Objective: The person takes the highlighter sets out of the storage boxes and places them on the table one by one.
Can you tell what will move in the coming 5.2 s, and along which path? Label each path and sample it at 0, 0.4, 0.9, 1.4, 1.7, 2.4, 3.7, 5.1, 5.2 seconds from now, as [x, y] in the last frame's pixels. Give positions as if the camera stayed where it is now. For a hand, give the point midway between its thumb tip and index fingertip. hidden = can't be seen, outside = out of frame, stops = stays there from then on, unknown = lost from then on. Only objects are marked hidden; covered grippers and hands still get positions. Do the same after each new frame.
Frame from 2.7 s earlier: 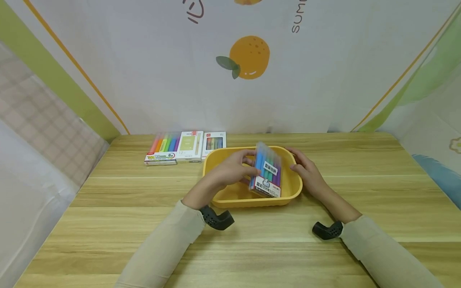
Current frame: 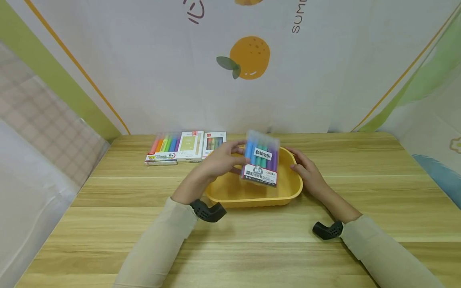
clear pack of blue, green and purple highlighters: [261, 158] [255, 150] [242, 140] [227, 129] [216, 124] [187, 116] [162, 125] [133, 138] [133, 139]
left hand: [247, 150] [237, 143] [223, 133] [206, 124] [196, 119] [166, 112] [142, 120] [112, 132] [111, 133]

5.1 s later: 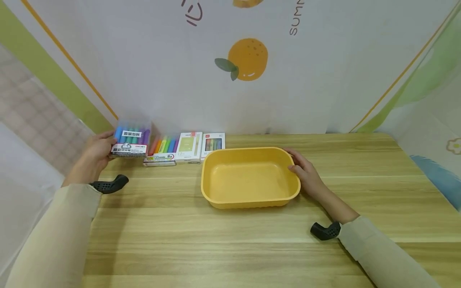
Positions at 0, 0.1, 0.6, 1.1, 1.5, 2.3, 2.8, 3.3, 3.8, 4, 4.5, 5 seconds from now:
clear pack of blue, green and purple highlighters: [132, 139] [131, 140] [130, 143] [128, 147] [131, 144] [133, 151] [134, 150] [135, 150] [135, 150] [135, 151] [133, 151] [130, 152]

